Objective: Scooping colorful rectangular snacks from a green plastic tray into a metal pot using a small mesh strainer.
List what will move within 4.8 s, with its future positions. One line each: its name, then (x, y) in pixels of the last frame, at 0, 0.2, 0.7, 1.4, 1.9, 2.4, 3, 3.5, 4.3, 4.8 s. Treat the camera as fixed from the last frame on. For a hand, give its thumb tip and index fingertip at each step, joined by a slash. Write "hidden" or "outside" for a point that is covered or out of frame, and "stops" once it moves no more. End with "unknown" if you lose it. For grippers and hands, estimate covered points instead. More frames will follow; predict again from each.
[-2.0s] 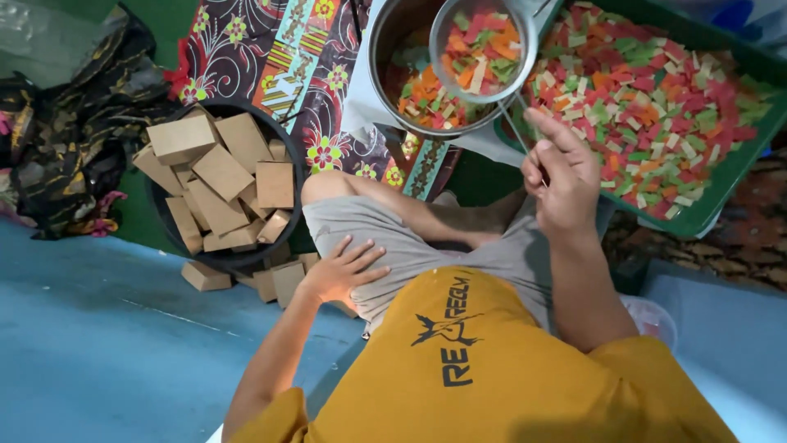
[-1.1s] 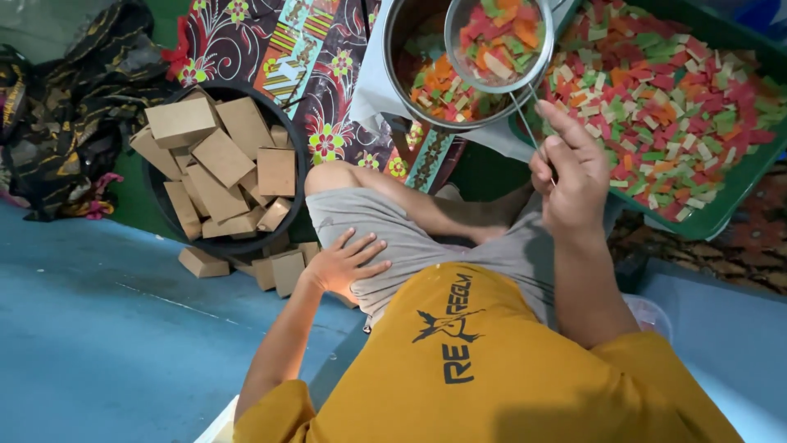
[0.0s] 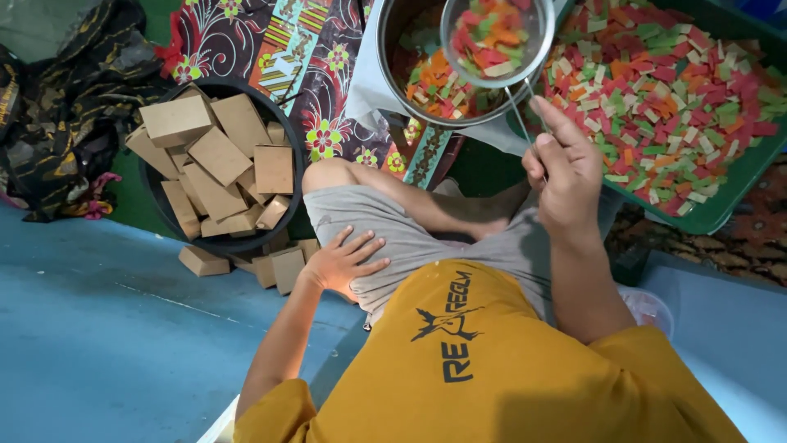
small metal mesh strainer: (497, 32) (494, 32) (485, 43) (483, 38) (494, 33) (490, 38) (483, 45) (486, 66) (491, 50) (498, 44)
scoop of colorful rectangular snacks: (489, 36) (478, 41) (481, 43) (476, 44) (482, 36) (479, 46) (487, 49) (486, 70) (483, 57) (482, 55)
left hand: (370, 298)/(390, 264) (371, 299)/(391, 263) (371, 298)/(390, 263) (372, 297)/(391, 263) (357, 305)/(388, 260) (373, 298)/(392, 263) (363, 303)/(390, 261) (358, 309)/(385, 261) (360, 306)/(385, 260) (371, 302)/(390, 264)

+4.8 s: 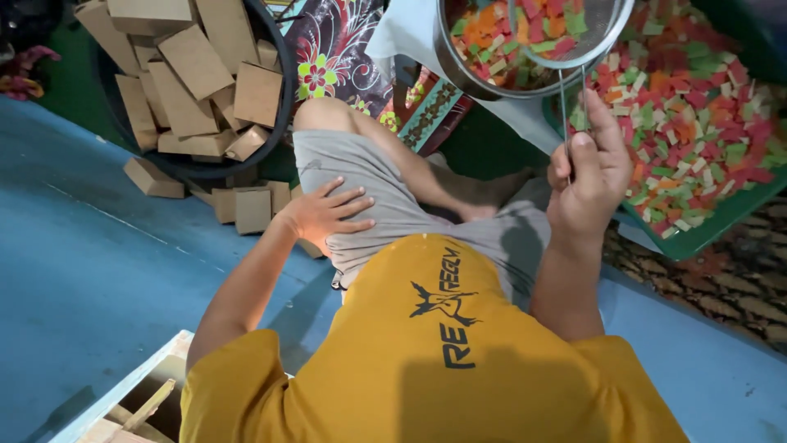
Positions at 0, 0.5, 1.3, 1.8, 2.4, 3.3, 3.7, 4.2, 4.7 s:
small metal mesh strainer: (568, 17) outside (570, 3) outside (567, 1) outside outside outside (702, 2)
scoop of colorful rectangular snacks: (547, 25) (570, 3) (560, 9) (565, 3) (553, 9) (562, 3) outside (543, 14) (534, 29)
right hand: (575, 136)/(588, 92) (598, 132)/(597, 93) (584, 133)/(580, 95) (588, 131)/(598, 89) (591, 133)/(598, 92) (594, 130)/(600, 94) (606, 131)/(620, 91) (604, 129)/(612, 81) (663, 147)/(678, 104)

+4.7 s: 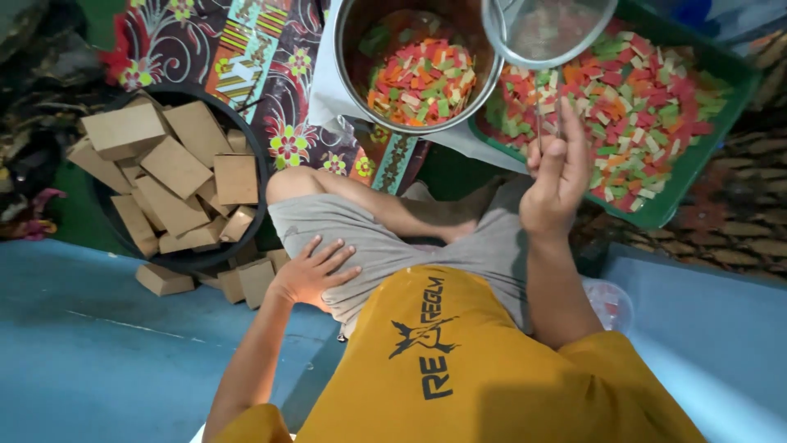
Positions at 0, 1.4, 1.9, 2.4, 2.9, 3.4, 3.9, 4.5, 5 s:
small metal mesh strainer: (547, 17) (535, 77) (538, 66) (451, 40) (456, 39) (433, 13) (434, 6) (440, 42) (446, 39)
handful of colorful rectangular snacks: hidden (422, 53) (413, 34) (441, 26) (443, 37) (424, 10) (423, 3) (430, 41) (442, 37)
left hand: (345, 311)/(363, 271) (428, 91)/(439, 58) (405, 58)/(413, 38) (451, 35)/(455, 6) (431, 66)/(433, 75) (501, 318)/(503, 306) (521, 359)/(523, 366) (513, 353)/(513, 345) (473, 317)/(461, 310)
right hand: (565, 142)/(567, 100) (586, 184)/(572, 151) (571, 181)/(570, 141) (495, 133)/(487, 99) (498, 135)/(491, 101) (488, 117)/(480, 83) (476, 122)/(476, 82) (471, 159)/(475, 116) (480, 155)/(483, 114)

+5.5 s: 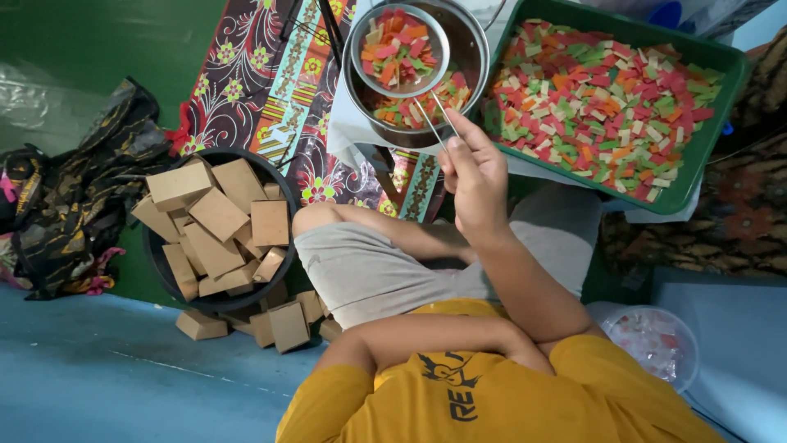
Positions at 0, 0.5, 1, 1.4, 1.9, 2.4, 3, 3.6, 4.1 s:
small metal mesh strainer: (400, 50) (414, 45) (405, 57) (407, 51) (399, 54) (414, 46) (420, 42) (417, 46) (401, 53)
handful of colorful rectangular snacks: (397, 50) (410, 45) (402, 57) (406, 51) (401, 53) (416, 46) (422, 42) (418, 47) (402, 53)
left hand: (498, 343)/(486, 336) (497, 346)/(485, 339) (492, 348)/(480, 340) (497, 351)/(486, 343) (505, 356)/(496, 349) (516, 363)/(510, 358) (529, 372)/(525, 368) (521, 365)/(515, 358) (541, 384)/(539, 375)
right hand: (474, 134)/(473, 100) (473, 131)/(472, 97) (470, 135)/(468, 102) (457, 140)/(454, 109) (453, 142)/(448, 112) (464, 140)/(461, 107) (465, 139)/(463, 107) (461, 137)/(455, 111) (461, 138)/(458, 111)

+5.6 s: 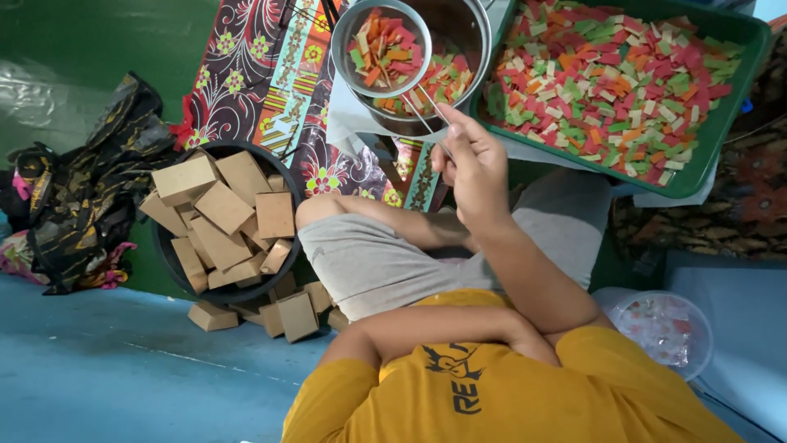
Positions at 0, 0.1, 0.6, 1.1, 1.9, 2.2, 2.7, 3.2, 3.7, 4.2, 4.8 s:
small metal mesh strainer: (381, 48) (389, 43) (390, 41) (380, 48) (391, 40) (394, 42) (381, 54) (387, 48) (389, 48) (406, 39) (390, 49)
handful of colorful rectangular snacks: (384, 49) (392, 43) (392, 42) (383, 49) (395, 41) (397, 44) (384, 55) (392, 50) (394, 49) (412, 40) (395, 50)
left hand: (500, 330)/(490, 323) (515, 340)/(508, 335) (549, 377)/(548, 374) (516, 341)/(508, 336) (539, 363)/(536, 361) (547, 375)/(545, 376) (546, 372)/(545, 375) (549, 376)/(549, 378) (548, 375)/(548, 373) (535, 353)/(537, 356) (549, 376)/(550, 376)

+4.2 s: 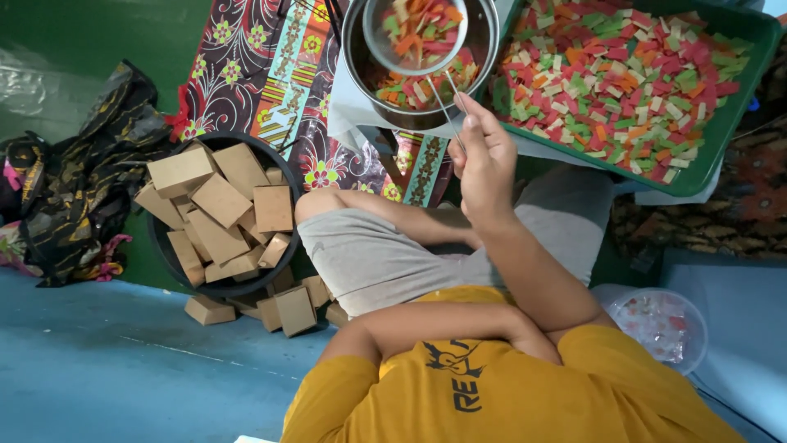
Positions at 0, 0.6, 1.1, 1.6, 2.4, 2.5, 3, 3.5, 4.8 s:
small metal mesh strainer: (414, 27) (398, 38) (400, 37) (404, 35) (408, 33) (431, 23) (418, 29) (410, 35) (414, 38)
handful of colorful rectangular snacks: (421, 28) (403, 39) (405, 37) (407, 35) (412, 36) (435, 30) (423, 35) (414, 39) (419, 44)
left hand: (533, 347)/(535, 350) (546, 369)/(547, 369) (547, 370)/(546, 372) (539, 360)/(537, 358) (551, 376)/(549, 379) (552, 378)/(550, 382) (544, 375)/(543, 380) (547, 378)/(547, 384) (549, 376)/(549, 384)

